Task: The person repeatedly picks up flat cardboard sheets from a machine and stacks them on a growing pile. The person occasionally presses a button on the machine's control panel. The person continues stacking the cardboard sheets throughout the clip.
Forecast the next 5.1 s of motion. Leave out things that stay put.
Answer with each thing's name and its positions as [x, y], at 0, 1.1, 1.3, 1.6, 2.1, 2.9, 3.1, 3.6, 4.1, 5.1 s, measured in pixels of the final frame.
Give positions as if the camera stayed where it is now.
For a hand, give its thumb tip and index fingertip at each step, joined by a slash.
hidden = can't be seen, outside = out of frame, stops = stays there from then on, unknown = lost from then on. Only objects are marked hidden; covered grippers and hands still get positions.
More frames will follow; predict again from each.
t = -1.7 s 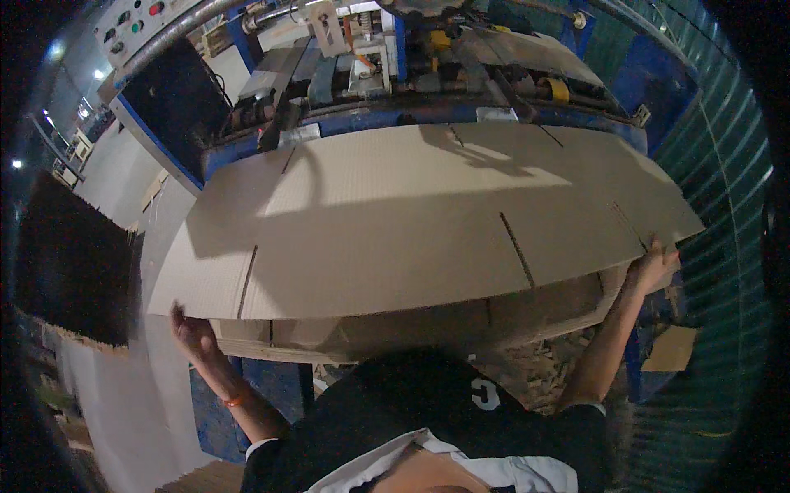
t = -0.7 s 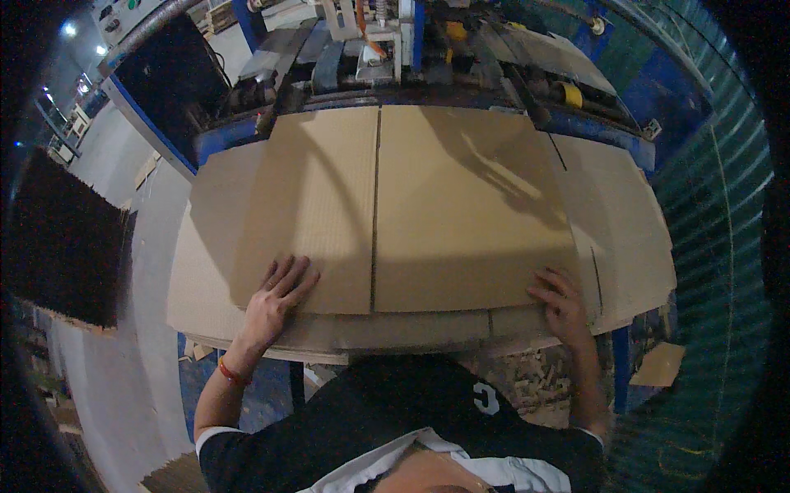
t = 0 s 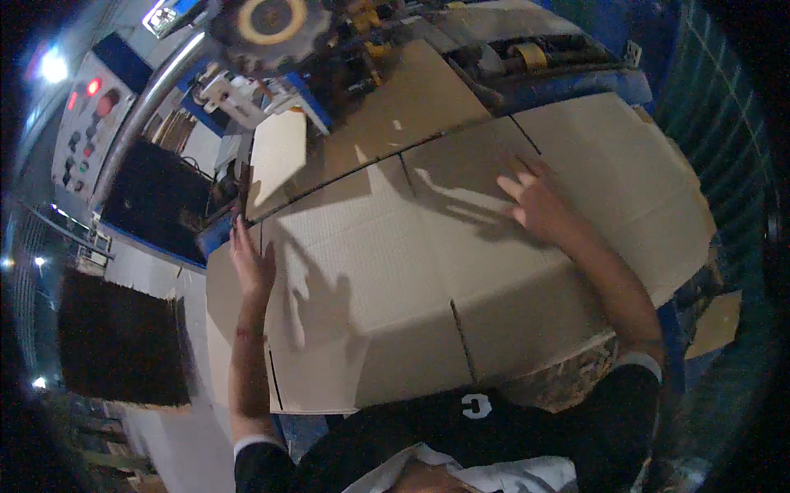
slotted brown cardboard sheet: [426, 246] [409, 268] [388, 286] [376, 303] [372, 288] [333, 144] [333, 144] hidden hidden hidden
slotted brown cardboard sheet: hidden hidden hidden hidden [408, 266] [408, 266] [408, 266] [392, 269] [379, 274] [386, 263]
left hand: [267, 248]/[238, 222] [169, 405]/[171, 396] [186, 399]/[185, 387] [218, 388]/[217, 380] [320, 382]/[326, 360] [275, 256]/[238, 237] [227, 355]/[214, 362] [216, 373]/[204, 382] [203, 377]/[197, 369] [310, 375]/[313, 347]
right hand: [513, 213]/[505, 183] [653, 270]/[673, 257] [679, 248]/[688, 234] [645, 323]/[662, 295] [537, 355]/[519, 344] [493, 214]/[492, 186] [608, 242]/[633, 218] [636, 252]/[658, 245] [685, 237]/[695, 222] [543, 324]/[528, 307]

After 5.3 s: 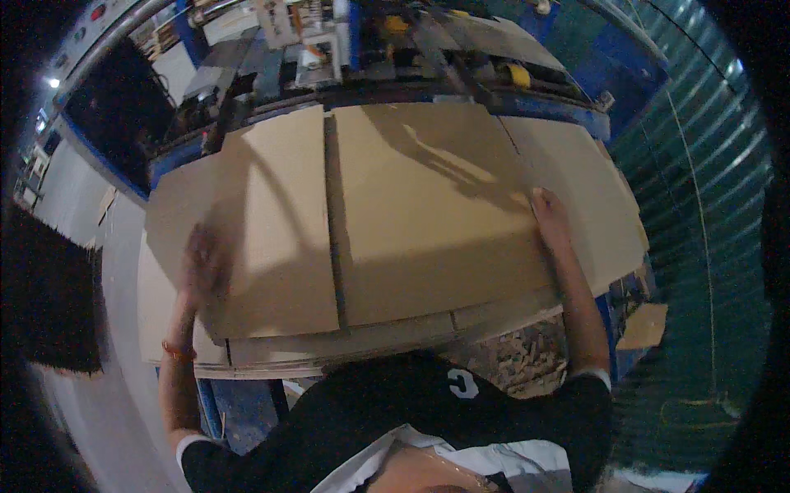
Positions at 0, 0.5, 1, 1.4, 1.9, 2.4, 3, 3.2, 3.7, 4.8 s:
slotted brown cardboard sheet: [377, 212] [363, 209] [360, 195] [355, 186] [342, 94] [258, 42] hidden hidden hidden hidden
slotted brown cardboard sheet: [395, 336] [395, 336] [395, 336] [395, 336] [395, 336] [342, 230] [341, 242] [351, 244] [368, 229] [270, 60]
slotted brown cardboard sheet: hidden hidden hidden hidden hidden hidden hidden hidden [579, 210] [355, 233]
left hand: [219, 253]/[212, 231] [216, 209]/[209, 199] [240, 225]/[218, 195] [256, 285]/[258, 248] [260, 184]/[252, 149] [175, 333]/[157, 349] [124, 331]/[123, 322] [151, 334]/[146, 324] [280, 330]/[298, 303] [159, 333]/[148, 348]
right hand: [533, 198]/[529, 192] [510, 158]/[511, 158] [502, 180]/[511, 160] [499, 265]/[501, 212] [482, 172]/[491, 153] [585, 262]/[605, 256] [625, 240]/[629, 233] [628, 261]/[635, 245] [506, 314]/[492, 305] [583, 259]/[603, 252]

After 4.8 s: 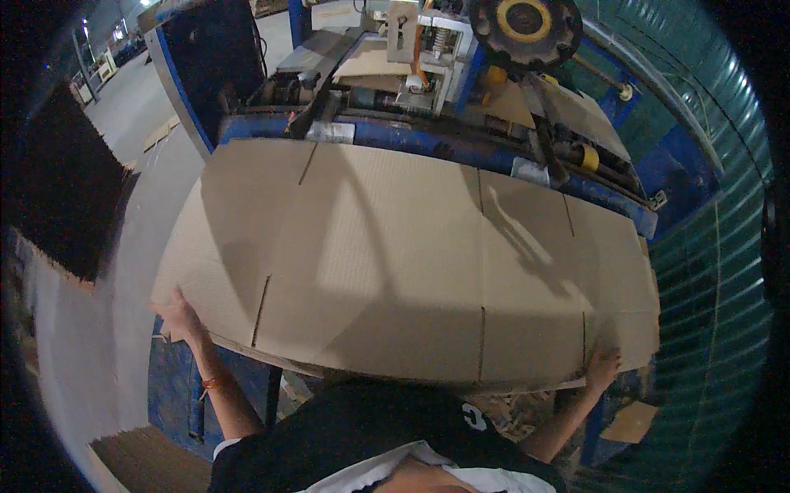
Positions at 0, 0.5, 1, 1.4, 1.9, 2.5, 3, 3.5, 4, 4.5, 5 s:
slotted brown cardboard sheet: [413, 259] [412, 253] [424, 277] [421, 261] [424, 186] [384, 77] hidden hidden hidden hidden hidden
slotted brown cardboard sheet: hidden hidden hidden [610, 296] [610, 296] [610, 296] [406, 259] [416, 264] [433, 274] [431, 276] [435, 205]
left hand: [177, 279]/[158, 287] [128, 275]/[122, 266] [184, 292]/[176, 277] [316, 331]/[335, 306] [330, 232]/[349, 205] [194, 254]/[174, 258] [179, 267]/[161, 264] [148, 261]/[127, 254] [147, 260]/[151, 252] [303, 338]/[331, 317] [314, 253]/[333, 226]
right hand: [598, 343]/[617, 342] [635, 342]/[643, 339] [593, 383]/[612, 370] [503, 378]/[497, 363] [502, 284]/[509, 257] [596, 336]/[616, 330] [605, 342]/[619, 342] [620, 336]/[626, 335] [649, 346]/[663, 338] [490, 384]/[487, 367] [484, 307]/[491, 269]

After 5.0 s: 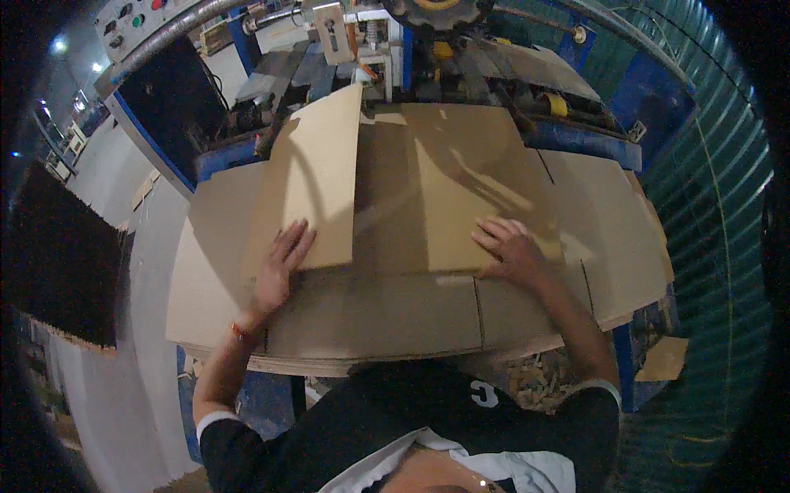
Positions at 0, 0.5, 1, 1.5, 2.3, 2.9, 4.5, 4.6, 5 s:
slotted brown cardboard sheet: [401, 185] [393, 112] [393, 112] hidden hidden hidden hidden hidden hidden
slotted brown cardboard sheet: [413, 308] [413, 308] [399, 246] [390, 240] [408, 250] [394, 172] hidden hidden hidden
slotted brown cardboard sheet: hidden hidden hidden hidden [606, 236] [606, 236] [415, 246] [416, 250] [411, 246]
left hand: [303, 259]/[314, 229] [290, 211]/[268, 178] [193, 305]/[174, 311] [119, 323]/[120, 310] [307, 339]/[323, 314] [308, 238]/[318, 209] [164, 312]/[161, 302] [169, 316]/[165, 305] [311, 336]/[327, 307]
right hand: [480, 274]/[478, 234] [497, 225]/[500, 198] [608, 289]/[624, 284] [640, 287]/[645, 282] [535, 342]/[526, 329] [513, 245]/[509, 223] [666, 282]/[674, 268] [658, 290]/[668, 275] [527, 343]/[514, 328]

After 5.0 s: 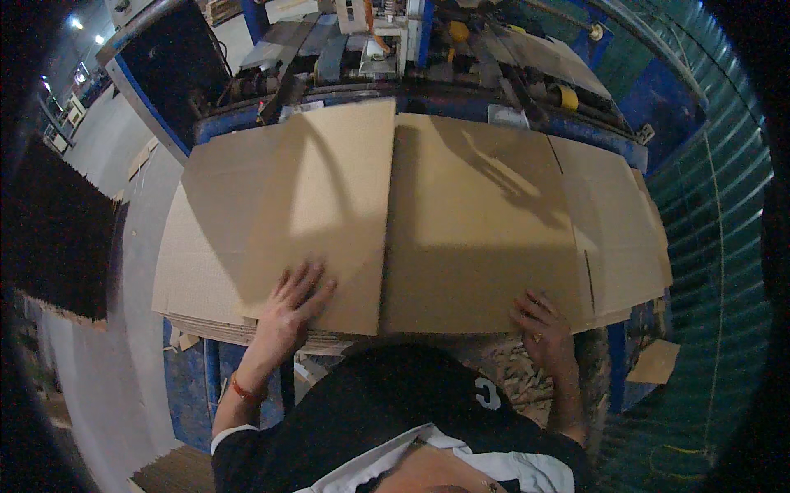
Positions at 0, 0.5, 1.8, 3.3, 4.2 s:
slotted brown cardboard sheet: [413, 224] [408, 193] [428, 197] [397, 201] [398, 119]
left hand: [306, 312]/[325, 283] [311, 278]/[333, 248] [370, 181]/[372, 183] [318, 327]/[306, 278] [320, 163]/[334, 137]
right hand: [526, 332]/[513, 315] [513, 275]/[510, 256] [536, 158]/[533, 169] [533, 246]/[542, 210] [516, 189]/[522, 155]

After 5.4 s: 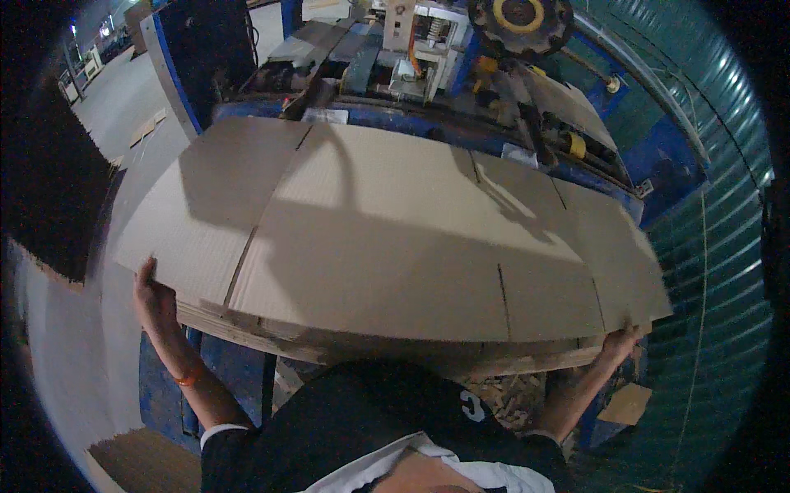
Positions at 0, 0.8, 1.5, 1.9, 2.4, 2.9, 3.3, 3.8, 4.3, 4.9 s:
slotted brown cardboard sheet: [401, 234] [416, 231] [424, 102] [424, 102] hidden hidden hidden hidden hidden hidden
slotted brown cardboard sheet: hidden [599, 273] [599, 273] [408, 240] [399, 232] [442, 259] [431, 248] [423, 157] [417, 146] [349, 46]
left hand: [141, 264]/[140, 260] [305, 301]/[330, 272] [272, 189]/[239, 161] [178, 273]/[157, 280] [102, 224]/[91, 208] [175, 291]/[170, 276] [336, 327]/[356, 300] [338, 196]/[359, 171] [356, 160]/[364, 130] [203, 267]/[167, 282]
right hand: [631, 319]/[635, 313] [516, 345]/[513, 323] [543, 269]/[557, 250] [587, 327]/[602, 324] [617, 324]/[628, 325] [586, 366]/[603, 353] [525, 358]/[519, 342] [516, 249]/[518, 223] [521, 213]/[526, 201] [521, 261]/[530, 240]

